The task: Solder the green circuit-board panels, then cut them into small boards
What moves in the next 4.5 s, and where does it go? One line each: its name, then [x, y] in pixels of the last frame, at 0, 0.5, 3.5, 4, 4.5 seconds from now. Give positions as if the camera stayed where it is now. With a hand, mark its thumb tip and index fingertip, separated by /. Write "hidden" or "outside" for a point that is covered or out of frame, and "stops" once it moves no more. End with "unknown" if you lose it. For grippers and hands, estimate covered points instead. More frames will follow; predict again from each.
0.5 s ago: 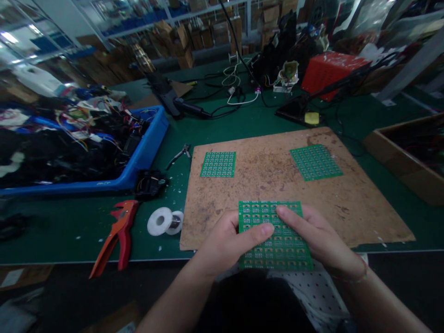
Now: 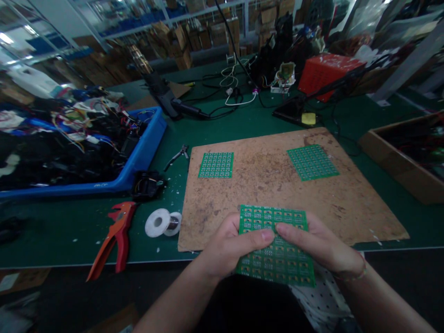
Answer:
green circuit-board panel: [275, 245] [266, 249] hidden hidden [221, 224]
green circuit-board panel: [312, 162] [312, 162] outside outside outside
right hand: [277, 229]/[255, 228] [289, 227]/[264, 226] outside outside outside

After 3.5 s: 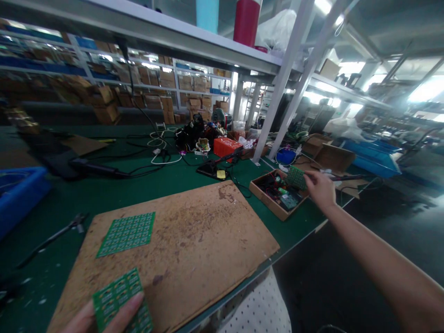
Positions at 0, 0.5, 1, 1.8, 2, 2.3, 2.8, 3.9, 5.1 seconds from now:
green circuit-board panel: hidden hidden [118, 317] [173, 219] [191, 198] [197, 195] [203, 194] [201, 193] [193, 206]
small gray-handled side cutters: [61, 234] [61, 234] [61, 234] [61, 234] [61, 234] [65, 232] [72, 228] [135, 201] [163, 219]
right hand: [304, 178]/[308, 172] [305, 181]/[309, 176] [311, 180]/[314, 175] [178, 211]/[179, 216] [190, 196]/[190, 198] [196, 194]/[195, 190] [200, 193]/[200, 189] [202, 189]/[198, 189] [204, 210]/[190, 208]

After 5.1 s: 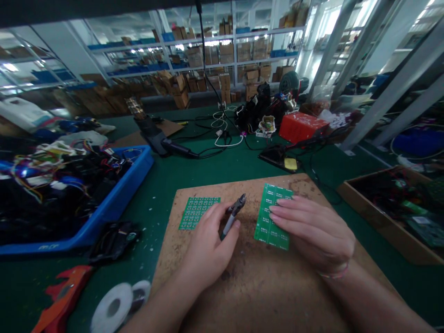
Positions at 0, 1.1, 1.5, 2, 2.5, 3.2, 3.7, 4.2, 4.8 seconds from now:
green circuit-board panel: [274, 216] [274, 200] [281, 201] [282, 202] [281, 202] [278, 199] [280, 199] [277, 199] [272, 209]
small gray-handled side cutters: [232, 216] [239, 224] [244, 231] [246, 234] [246, 235] [242, 225] [203, 185] [187, 215] [209, 265]
left hand: [237, 222]/[238, 207] [246, 230]/[249, 219] [253, 237]/[255, 231] [256, 241]/[257, 241] [257, 242]/[256, 249] [249, 232]/[254, 236] [207, 190]/[199, 193] [191, 221]/[189, 213] [211, 275]/[205, 257]
right hand: [288, 224]/[273, 221] [275, 196]/[266, 190] [278, 197]/[274, 190] [279, 198]/[275, 192] [279, 197]/[265, 197] [279, 192]/[266, 202] [280, 191]/[270, 196] [274, 199]/[270, 186] [274, 196]/[266, 199]

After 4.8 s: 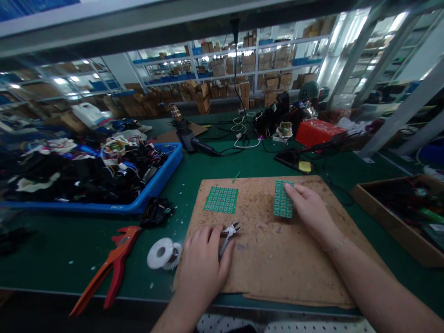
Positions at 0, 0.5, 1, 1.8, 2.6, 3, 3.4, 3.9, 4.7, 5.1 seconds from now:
green circuit-board panel: [284, 199] [288, 209] [288, 211] hidden hidden hidden hidden hidden hidden hidden
green circuit-board panel: [221, 200] [224, 200] [227, 196] [277, 200] [286, 193] [289, 194] [288, 195] [287, 198] [282, 198] [283, 197]
small gray-handled side cutters: [228, 238] [223, 245] [223, 245] [226, 236] [236, 203] [245, 212] [246, 215] stops
left hand: [230, 243]/[225, 230] [226, 203]/[211, 196] [230, 193]/[218, 189] [224, 245]/[222, 226] [244, 209]/[244, 201] [253, 218]/[253, 212] [254, 220]/[255, 214] [254, 222]/[255, 216] [251, 221]/[258, 222] [253, 221]/[258, 220]
right hand: [286, 186]/[279, 191] [285, 197]/[289, 189] [282, 193]/[282, 187] [283, 195]/[270, 191] [289, 187]/[281, 183] [290, 186]/[285, 181] [288, 188]/[283, 182] [287, 190]/[281, 183] [284, 189]/[276, 186] [284, 190]/[276, 186]

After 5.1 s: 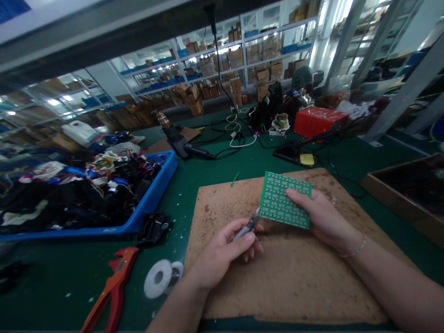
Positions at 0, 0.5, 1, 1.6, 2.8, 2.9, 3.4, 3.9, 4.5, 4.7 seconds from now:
green circuit-board panel: [286, 200] [288, 203] [284, 208] [284, 209] [286, 201] [285, 204] [284, 210] [284, 211] [280, 210] [280, 210]
small gray-handled side cutters: [249, 226] [241, 221] [243, 227] [242, 225] [239, 222] [244, 223] [244, 229] stops
left hand: [254, 234]/[260, 230] [250, 231]/[251, 219] [252, 234]/[253, 221] [246, 229]/[248, 219] [236, 229]/[240, 211] [245, 231]/[246, 216] [252, 238]/[252, 227] [251, 239]/[255, 232] stops
right hand: [286, 192]/[277, 188] [286, 194]/[278, 190] [282, 200]/[274, 195] [281, 199]/[274, 194] [284, 191]/[279, 187] [283, 194]/[277, 189] [283, 204]/[274, 197] [281, 202]/[272, 197] [280, 201]/[267, 198] [279, 201]/[266, 199]

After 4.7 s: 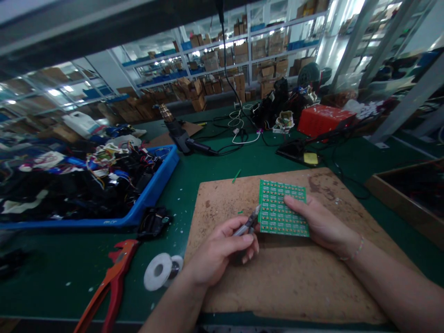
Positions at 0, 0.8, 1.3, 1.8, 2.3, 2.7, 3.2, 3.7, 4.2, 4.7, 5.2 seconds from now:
green circuit-board panel: [284, 208] [282, 215] [280, 219] [290, 194] [288, 190] [268, 190] [280, 195] [283, 186] [282, 188] [279, 189] [297, 179]
small gray-handled side cutters: [248, 225] [243, 219] [243, 218] [222, 196] [251, 212] [234, 202] [225, 201] [246, 212] [249, 219] [250, 219] [227, 202]
left hand: [252, 237]/[259, 231] [249, 230]/[250, 216] [248, 230]/[253, 224] [231, 203]/[231, 193] [256, 223]/[256, 207] [240, 213]/[241, 196] [233, 213]/[233, 194] [255, 222]/[255, 208] [255, 226]/[257, 214] [256, 231]/[260, 217] [228, 209]/[228, 194]
right hand: [283, 199]/[269, 196] [281, 209]/[268, 202] [278, 211]/[264, 208] [290, 186]/[280, 182] [304, 182]/[286, 175] [284, 201]/[271, 191] [282, 208]/[275, 197] [289, 191]/[276, 192] [286, 194]/[275, 197] [284, 194]/[277, 204] [299, 182]/[293, 183]

